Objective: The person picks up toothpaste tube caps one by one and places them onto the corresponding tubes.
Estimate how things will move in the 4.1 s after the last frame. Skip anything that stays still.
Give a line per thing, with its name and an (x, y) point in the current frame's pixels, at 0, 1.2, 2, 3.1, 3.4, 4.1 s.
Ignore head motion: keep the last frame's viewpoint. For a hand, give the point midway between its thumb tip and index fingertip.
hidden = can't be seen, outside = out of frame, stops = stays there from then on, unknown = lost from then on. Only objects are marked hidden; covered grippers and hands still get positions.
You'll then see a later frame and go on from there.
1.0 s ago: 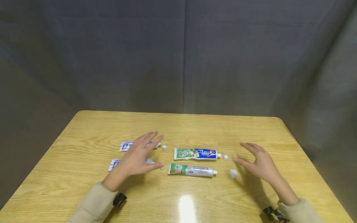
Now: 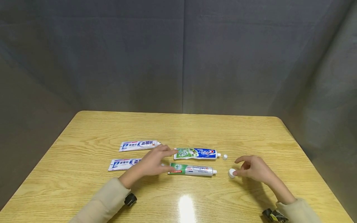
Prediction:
large white toothpaste cap: (232, 173) (232, 172) (232, 172) (230, 171) (229, 169) (226, 167)
left hand: (178, 157) (189, 164) (189, 168) (189, 169) (190, 167) (191, 166)

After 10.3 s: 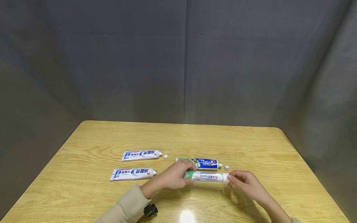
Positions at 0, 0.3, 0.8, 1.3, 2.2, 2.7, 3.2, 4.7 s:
green and silver toothpaste tube: (200, 176) (200, 176) (200, 177) (201, 176) (201, 176) (201, 177) (200, 177) (200, 184)
right hand: (225, 175) (223, 175) (226, 176) (224, 175) (225, 176) (224, 176) (223, 176) (222, 182)

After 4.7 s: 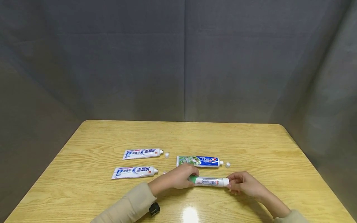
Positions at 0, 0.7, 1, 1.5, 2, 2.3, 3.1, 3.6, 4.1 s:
left hand: (197, 178) (197, 176) (198, 170) (196, 162) (197, 156) (197, 154) (197, 156) (196, 160) (195, 160)
right hand: (223, 180) (225, 176) (226, 171) (229, 163) (225, 160) (225, 160) (225, 162) (226, 161) (229, 160)

